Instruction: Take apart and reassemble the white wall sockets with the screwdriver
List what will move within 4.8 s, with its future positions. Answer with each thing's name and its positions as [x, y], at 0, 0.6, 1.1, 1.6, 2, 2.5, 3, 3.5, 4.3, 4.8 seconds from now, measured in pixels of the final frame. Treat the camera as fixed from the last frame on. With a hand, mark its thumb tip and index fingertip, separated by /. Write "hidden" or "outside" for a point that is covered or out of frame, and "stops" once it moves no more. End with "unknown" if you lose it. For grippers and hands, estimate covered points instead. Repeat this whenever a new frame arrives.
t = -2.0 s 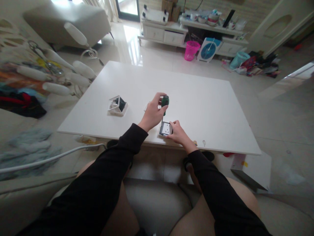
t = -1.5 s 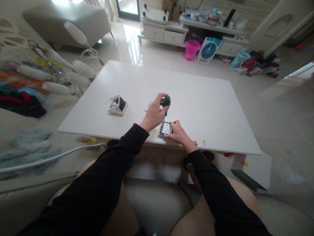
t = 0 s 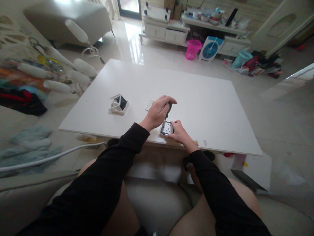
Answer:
left hand: [169, 104]/[177, 105] [168, 104]/[174, 104] [174, 100]/[173, 101] [168, 102]/[169, 97] [176, 103]/[168, 102] [173, 101]/[171, 100] [178, 106]/[174, 104] [175, 100]/[175, 103] [176, 101]/[173, 103] [176, 102]/[173, 106]

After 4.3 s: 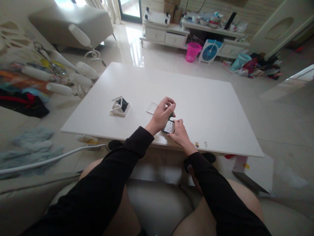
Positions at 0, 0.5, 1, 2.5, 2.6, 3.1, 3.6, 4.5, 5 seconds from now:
left hand: [177, 103]/[174, 105] [177, 104]/[174, 109] [173, 98]/[173, 106] [174, 101]/[171, 108] [176, 104]/[172, 110] [172, 97]/[171, 106] [173, 98]/[175, 105] [171, 98]/[171, 106] [173, 96]/[175, 105]

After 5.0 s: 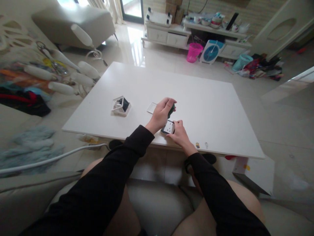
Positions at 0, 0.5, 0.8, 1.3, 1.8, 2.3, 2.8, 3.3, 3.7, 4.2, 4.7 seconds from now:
green-handled screwdriver: [170, 113] [170, 113] [170, 111] [169, 110] [173, 112] [171, 109] [172, 111] [155, 111] [146, 122] [146, 117] [147, 114]
left hand: [174, 96]/[176, 105] [177, 101]/[172, 108] [175, 97]/[174, 104] [177, 103]/[171, 107] [177, 100]/[178, 109] [179, 109]/[175, 106] [178, 104]/[179, 102] [162, 114]/[164, 110] [151, 130]/[156, 131] [142, 128]/[147, 132] [154, 124]/[153, 124]
right hand: [166, 135]/[170, 124] [165, 135]/[170, 125] [165, 135]/[170, 125] [165, 135]/[169, 125] [165, 135]/[169, 125] [165, 136]/[169, 125] [165, 136]/[168, 124] [168, 133]/[169, 121] [174, 127]/[173, 122] [176, 129]/[174, 125] [176, 129]/[174, 125]

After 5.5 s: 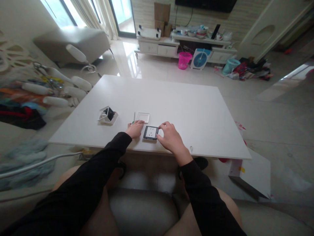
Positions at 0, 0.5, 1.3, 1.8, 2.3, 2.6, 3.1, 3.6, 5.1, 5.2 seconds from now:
white square socket frame: [143, 118] [155, 118] [158, 120] [159, 124] [158, 122] [156, 124] [155, 130] [157, 133] [156, 139] [156, 138]
left hand: [139, 131]/[146, 127] [147, 118]/[144, 114] [156, 126]/[155, 126] [152, 121]/[158, 124] [146, 116]/[155, 119] [151, 125]/[152, 119] [151, 140]/[153, 121] [148, 144]/[153, 123] [148, 147]/[151, 135] [148, 146]/[151, 135]
right hand: [158, 134]/[157, 131] [157, 129]/[160, 119] [154, 124]/[162, 116] [163, 123]/[166, 118] [161, 122]/[162, 122] [159, 126]/[155, 125] [154, 139]/[153, 124] [158, 142]/[157, 129] [158, 145]/[155, 133] [158, 145]/[155, 133]

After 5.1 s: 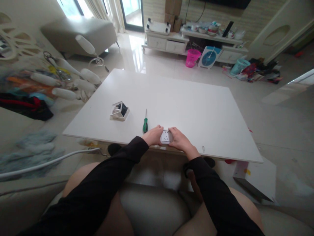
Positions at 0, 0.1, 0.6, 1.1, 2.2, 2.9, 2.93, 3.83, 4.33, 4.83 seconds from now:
white wall socket: [165, 137] [165, 137] [165, 136] [165, 137] [165, 138] [163, 137] [163, 137] [192, 122] [196, 114] [199, 114]
white square socket frame: [165, 136] [165, 136] [166, 136] [165, 137] [166, 137] [163, 137] [163, 137] [192, 121] [196, 113] [199, 113]
left hand: [160, 144]/[163, 133] [160, 144]/[163, 133] [161, 145]/[162, 133] [162, 147]/[162, 134] [163, 147]/[162, 135] [154, 146]/[161, 125] [153, 145]/[160, 125] [163, 140]/[165, 131] [164, 135]/[168, 129] [162, 115]/[163, 101]
right hand: [170, 143]/[167, 131] [170, 143]/[166, 131] [169, 146]/[168, 132] [168, 147]/[168, 133] [168, 147]/[167, 134] [166, 148]/[164, 131] [165, 147]/[164, 132] [192, 128]/[188, 120] [196, 117]/[195, 111] [136, 119]/[135, 103]

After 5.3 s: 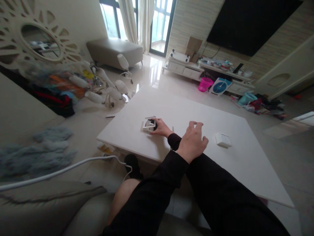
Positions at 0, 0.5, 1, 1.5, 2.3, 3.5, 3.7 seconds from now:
white socket box with black insert: [150, 125] [152, 124] [196, 140] [200, 144] stops
white square socket frame: [149, 123] [151, 122] [195, 137] [199, 143] stops
left hand: [204, 136]/[204, 126] [204, 137]/[205, 127] [200, 135]/[200, 126] [198, 138]/[198, 131] [181, 155]/[179, 153] [179, 152]/[174, 150] [186, 149]/[182, 145]
right hand: [150, 134]/[150, 120] [153, 131]/[153, 120] [193, 146]/[193, 135] [201, 154]/[203, 137] [207, 156]/[207, 148] [201, 155]/[201, 147] [203, 153]/[202, 145]

